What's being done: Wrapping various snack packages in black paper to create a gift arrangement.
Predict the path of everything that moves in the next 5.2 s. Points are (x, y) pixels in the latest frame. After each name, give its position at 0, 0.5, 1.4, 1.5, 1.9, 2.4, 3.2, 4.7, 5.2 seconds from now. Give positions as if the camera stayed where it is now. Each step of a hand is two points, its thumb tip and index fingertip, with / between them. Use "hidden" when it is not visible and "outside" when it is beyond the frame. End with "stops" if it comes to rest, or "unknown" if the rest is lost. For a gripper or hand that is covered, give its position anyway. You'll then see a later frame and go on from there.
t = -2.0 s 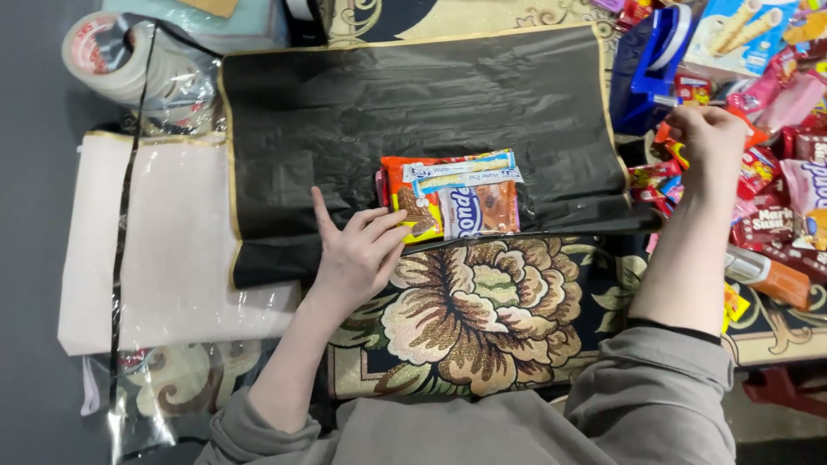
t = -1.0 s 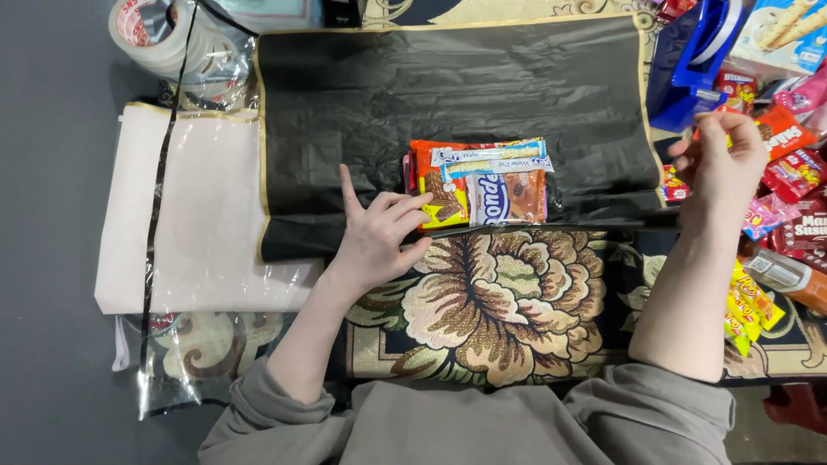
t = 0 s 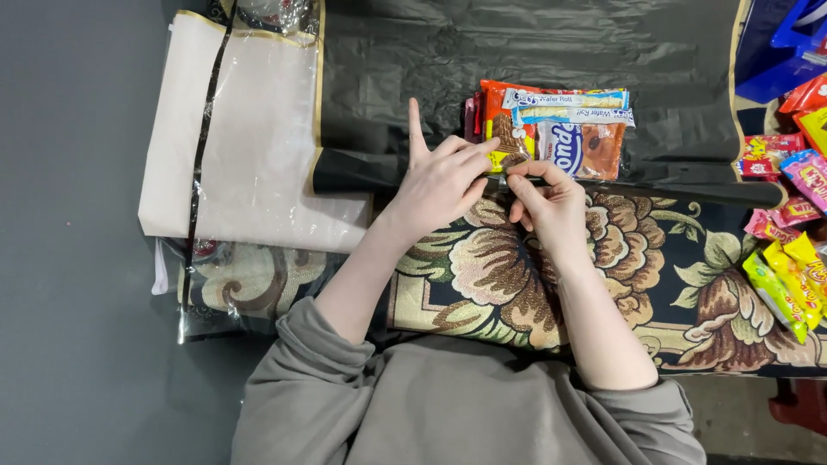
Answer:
black wrapping paper with gold trim: (530, 62) (533, 62) (533, 61) (533, 60) (534, 61) (534, 63) (535, 75) (673, 191) (673, 178)
bundle of snack packets: (548, 130) (551, 128) (554, 123) (555, 123) (559, 122) (563, 120) (560, 143) (640, 144) (662, 152)
left hand: (486, 175)/(484, 169) (488, 175)/(487, 171) (488, 174)/(485, 172) (489, 174)/(486, 172) (500, 167)/(496, 169) (504, 176)/(499, 173) (525, 234)/(498, 210) (562, 118)/(541, 108) (564, 192)/(545, 158)
right hand: (511, 176)/(509, 170) (508, 177)/(515, 168) (516, 172)/(514, 166) (516, 172)/(518, 165) (514, 172)/(524, 171) (514, 176)/(522, 169) (532, 102)/(539, 137) (766, 131)/(753, 123) outside

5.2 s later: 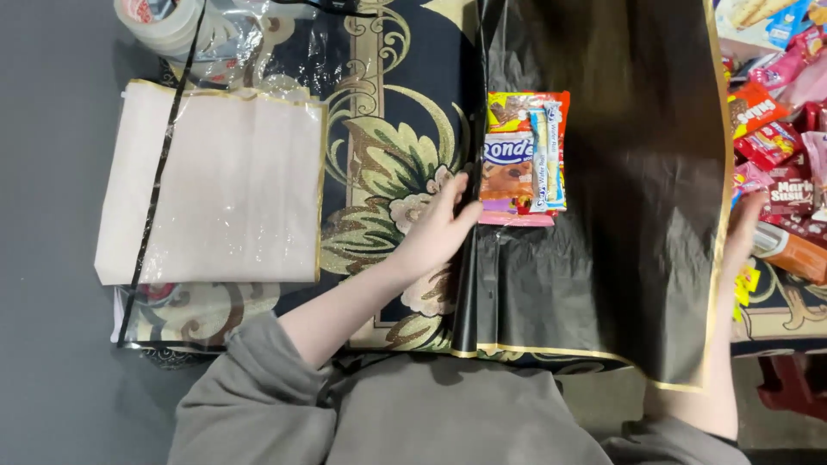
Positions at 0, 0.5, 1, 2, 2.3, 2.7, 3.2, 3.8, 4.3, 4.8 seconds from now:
black wrapping paper with gold trim: (594, 181) (547, 193) (534, 208) (499, 227) (454, 232) (441, 225) stops
bundle of snack packets: (522, 158) (498, 145) (501, 134) (440, 177) (440, 177) (421, 157) (430, 149) (434, 153) (439, 149) (448, 150)
left hand: (480, 202)/(467, 174) (474, 135)/(466, 129) (496, 248)/(500, 174) (288, 107)/(293, 100) (311, 106)/(316, 89) (397, 165)/(392, 162) (406, 173)/(391, 171) (398, 145)/(391, 139) (384, 138)/(380, 131) (439, 174)/(448, 152)
right hand: (773, 213)/(767, 184) (575, 242)/(543, 229) (464, 325)/(467, 315) (546, 307)/(523, 276) (442, 353)/(444, 311) (493, 172)/(496, 157) (493, 178)/(485, 174) (476, 169)/(479, 147) (478, 173)/(479, 145) (499, 115)/(502, 106)

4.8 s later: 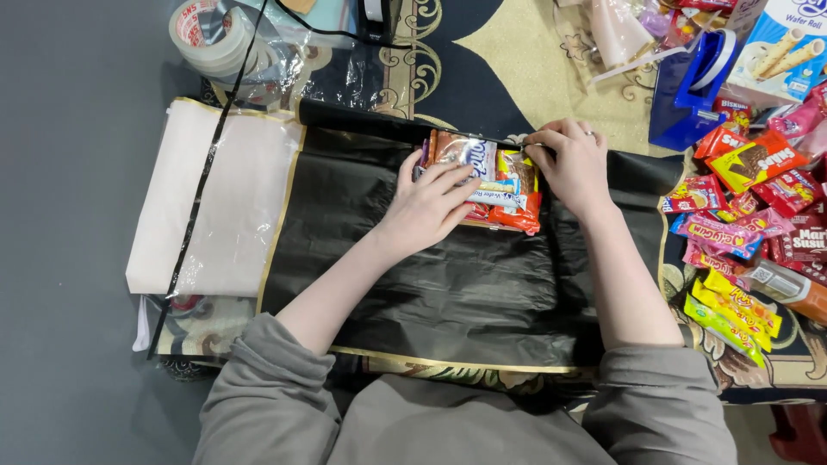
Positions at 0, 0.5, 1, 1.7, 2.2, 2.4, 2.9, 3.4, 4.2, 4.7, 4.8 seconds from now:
left hand: (470, 204)/(480, 183) (451, 336)/(463, 282) (348, 338)/(384, 317) (269, 278)/(276, 268) (294, 234)/(289, 248) (296, 234)/(283, 226) (439, 282)/(441, 245) (436, 283)/(437, 242) (423, 277)/(411, 233) (397, 287)/(393, 251) (392, 274)/(392, 250)
right hand: (528, 150)/(531, 142) (531, 266)/(541, 217) (527, 357)/(526, 356) (689, 340)/(694, 325) (641, 265)/(648, 272) (635, 257)/(651, 265) (631, 256)/(652, 231) (514, 274)/(522, 240) (498, 311)/(510, 262) (521, 295)/(524, 273) (526, 286)/(526, 272)

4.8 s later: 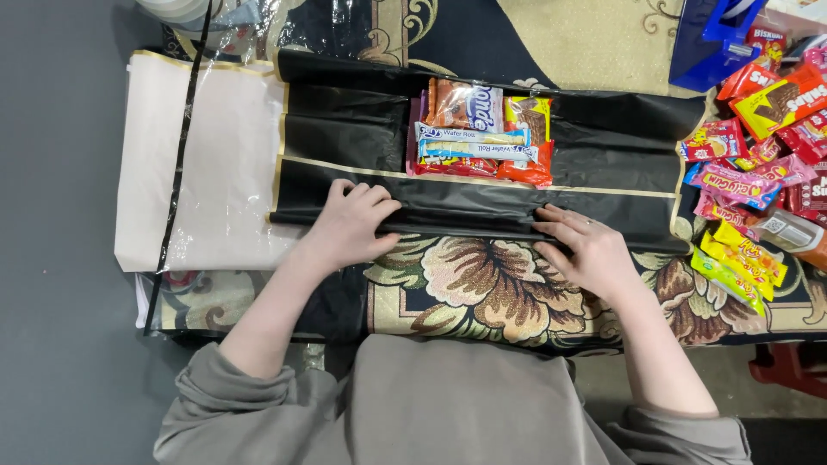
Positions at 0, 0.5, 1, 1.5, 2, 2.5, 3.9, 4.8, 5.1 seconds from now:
black wrapping paper with gold trim: (481, 194) (482, 188) (479, 186) (481, 181) (485, 183) (485, 179) (483, 171) stops
left hand: (395, 235)/(393, 209) (390, 188)/(386, 165) (408, 188)/(408, 188) (417, 176)/(415, 179) (430, 179)/(427, 179) (430, 170)/(424, 176) (460, 176)/(465, 169) (465, 172)/(465, 170) (454, 173)/(460, 169)
right hand: (536, 243)/(536, 228) (539, 198)/(556, 193) (528, 212)/(527, 203) (541, 188)/(542, 191) (545, 184)/(543, 185) (546, 178)/(547, 179) (493, 168)/(494, 170) (492, 172)/(495, 171) (484, 170)/(488, 170)

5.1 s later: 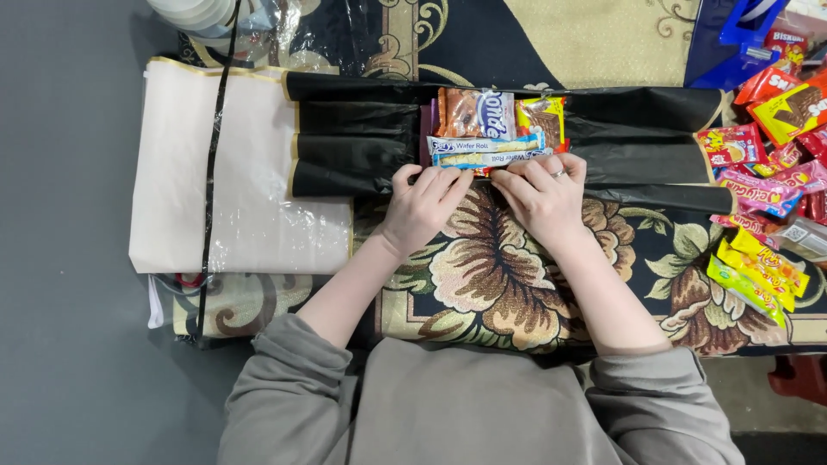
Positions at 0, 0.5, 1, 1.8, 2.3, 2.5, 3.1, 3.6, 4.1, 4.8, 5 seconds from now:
black wrapping paper with gold trim: (488, 181) (487, 179) (498, 182) (501, 182) (499, 182) (498, 180) (496, 181) (496, 175) (503, 172) (497, 172) (507, 175)
left hand: (463, 179)/(468, 175) (460, 177)/(461, 176) (459, 167)/(455, 176) (464, 174)/(458, 184) (463, 170)/(455, 180) (463, 166)/(455, 179) (428, 179)/(419, 178) (436, 167)/(434, 159) (480, 167)/(483, 157) stops
right hand: (493, 176)/(497, 176) (494, 174)/(499, 177) (535, 185)/(538, 185) (536, 184)/(535, 186) (528, 186)/(528, 183) (529, 180)/(528, 182) (528, 181)/(529, 181) (533, 174)/(529, 168) (535, 167)/(530, 162) (509, 169)/(510, 162) (557, 179)/(567, 168)

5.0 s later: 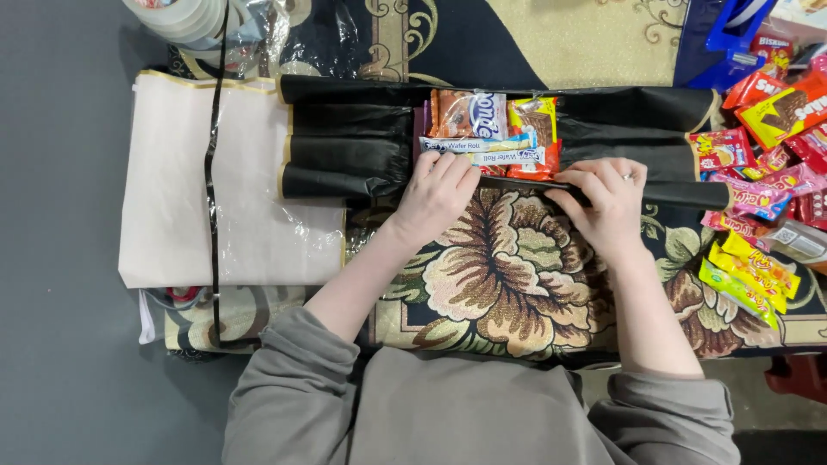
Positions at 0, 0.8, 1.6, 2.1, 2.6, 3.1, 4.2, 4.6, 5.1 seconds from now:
black wrapping paper with gold trim: (498, 183) (501, 178) (531, 176) (402, 141) (402, 142) (402, 140) (402, 142) (398, 144) (393, 143)
piece of clear tape: hidden hidden hidden hidden hidden (737, 71) (561, 173) (535, 183) (526, 179)
left hand: (474, 171)/(473, 172) (479, 172)/(473, 175) (522, 172)/(518, 168) (516, 165)/(520, 172) (516, 168)/(521, 170) (514, 169)/(520, 170) (520, 174)/(518, 171) stops
right hand: (548, 187)/(557, 176) (545, 173)/(547, 166) (553, 176)/(557, 165) (739, 79)/(738, 68) (741, 43)/(749, 47) (737, 70)/(740, 85) (572, 179)/(565, 174) (549, 184)/(542, 180) (537, 175)/(534, 171)

